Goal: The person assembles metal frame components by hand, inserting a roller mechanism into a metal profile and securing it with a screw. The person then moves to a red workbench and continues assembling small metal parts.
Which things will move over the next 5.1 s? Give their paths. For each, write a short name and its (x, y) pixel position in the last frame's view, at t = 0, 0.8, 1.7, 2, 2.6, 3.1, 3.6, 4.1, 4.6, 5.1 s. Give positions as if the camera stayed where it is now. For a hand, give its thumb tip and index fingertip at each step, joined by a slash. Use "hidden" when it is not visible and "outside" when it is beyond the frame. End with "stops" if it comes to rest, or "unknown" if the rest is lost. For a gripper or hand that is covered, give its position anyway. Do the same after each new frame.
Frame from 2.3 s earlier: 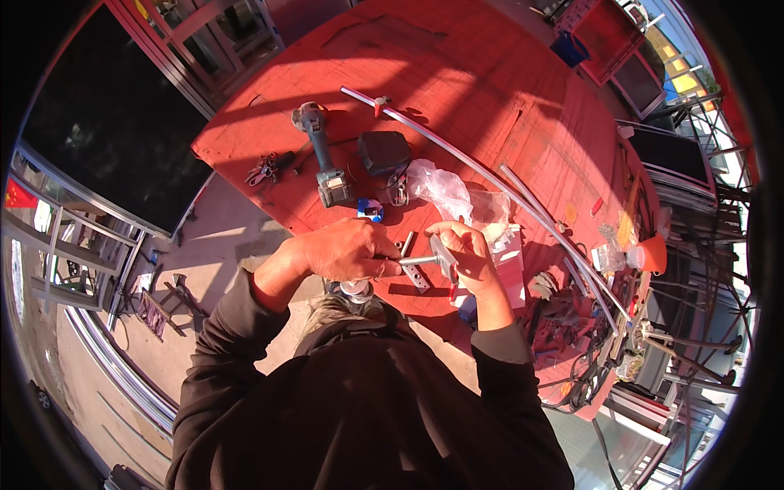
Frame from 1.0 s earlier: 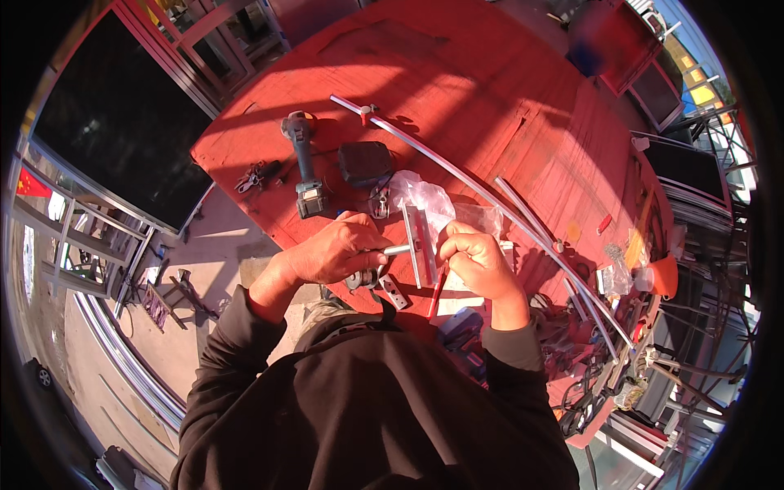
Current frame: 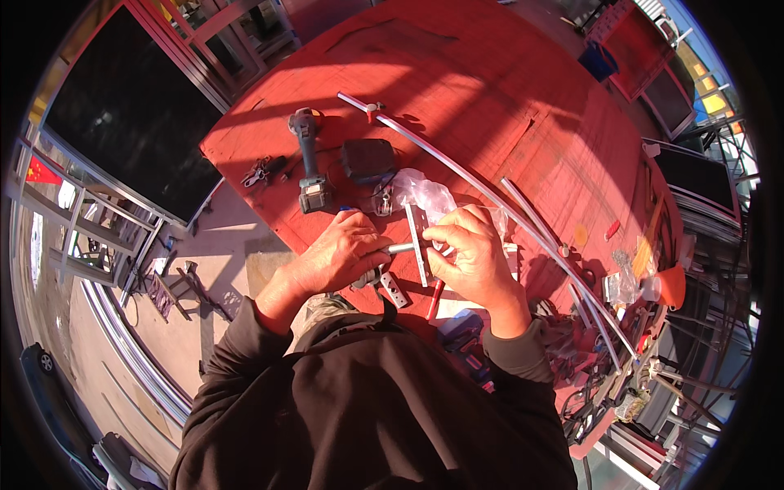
wheeled roller hanger with threaded bolt: (385, 250) (387, 255) (371, 246) (370, 244) (381, 253) (374, 251) (359, 234) (336, 222) stops
rectangular metal mounting plate: (416, 245) (414, 251) (407, 233) (401, 227) (410, 238) (381, 232) (394, 214) (394, 215) (395, 237) (393, 245)
left hand: (385, 261)/(389, 244) (382, 269)/(390, 250) (385, 254)/(391, 239) (380, 248)/(384, 235) (391, 257)/(397, 242) (382, 259)/(386, 254) (346, 228)/(366, 225) (333, 220)/(329, 220) stops
right hand: (432, 252)/(430, 236) (434, 256)/(425, 245) (446, 238)/(433, 207) (454, 227)/(443, 203) (431, 240)/(419, 198) (382, 246)/(381, 235) (396, 233)/(392, 208) (398, 222)/(393, 221) (426, 226)/(418, 194) (425, 239)/(402, 208)

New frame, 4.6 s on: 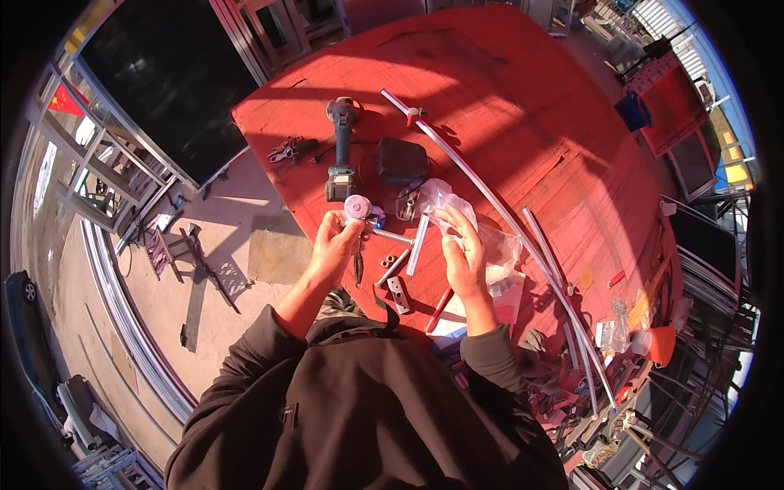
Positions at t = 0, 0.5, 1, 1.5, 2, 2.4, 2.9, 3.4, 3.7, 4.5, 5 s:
wheeled roller hanger with threaded bolt: (361, 222) (361, 219) (350, 205) (356, 207) (360, 210) (365, 215) (370, 214) (372, 215) (368, 216) (376, 223) (377, 230)
rectangular metal mounting plate: (418, 244) (415, 251) (404, 232) (403, 238) (400, 252) (399, 261) (401, 257) (400, 258) (398, 260) (422, 249) (425, 249)
left hand: (359, 217)/(355, 216) (358, 215)/(358, 215) (344, 200)/(343, 199) (350, 203)/(350, 203) (354, 208)/(357, 208) (349, 210)/(354, 213) (353, 203)/(358, 206) (356, 205)/(360, 208) (352, 204)/(356, 206) (364, 214)/(371, 214) (357, 220)/(373, 216)
right hand: (450, 239)/(449, 206) (446, 252)/(433, 217) (440, 270)/(423, 252) (454, 253)/(439, 226) (444, 266)/(436, 237) (436, 279)/(432, 274) (461, 266)/(454, 228) (451, 270)/(437, 243) (454, 269)/(447, 257) (413, 256)/(414, 237) (435, 242)/(419, 234)

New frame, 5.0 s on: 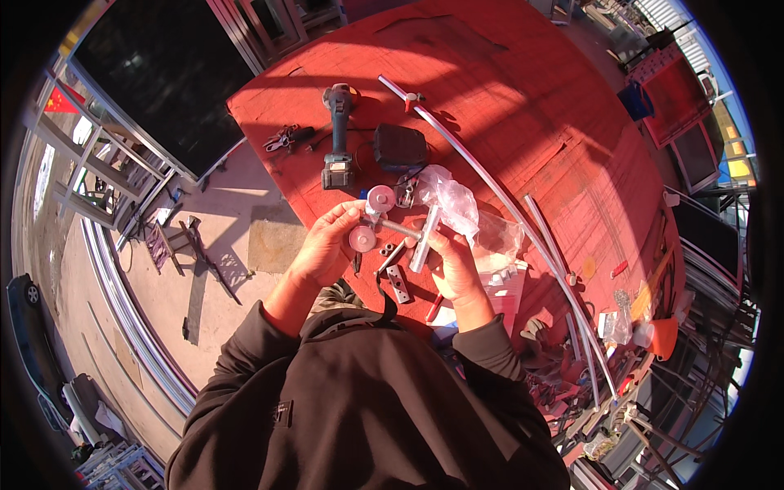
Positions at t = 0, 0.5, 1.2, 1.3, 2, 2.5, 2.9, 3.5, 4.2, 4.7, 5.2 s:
left hand: (353, 209)/(369, 204) (353, 215)/(368, 208) (356, 218)/(373, 200) (353, 215)/(372, 201) (353, 218)/(373, 202) (356, 216)/(374, 199) (359, 216)/(376, 201) (360, 215)/(376, 201) (359, 204)/(377, 198) (369, 208)/(381, 196) (366, 207)/(378, 194)
right hand: (434, 230)/(417, 222) (439, 237)/(416, 227) (440, 237)/(419, 222) (440, 238)/(419, 224) (427, 244)/(419, 228) (431, 246)/(420, 232) (434, 241)/(420, 230) (433, 240)/(421, 230) stops

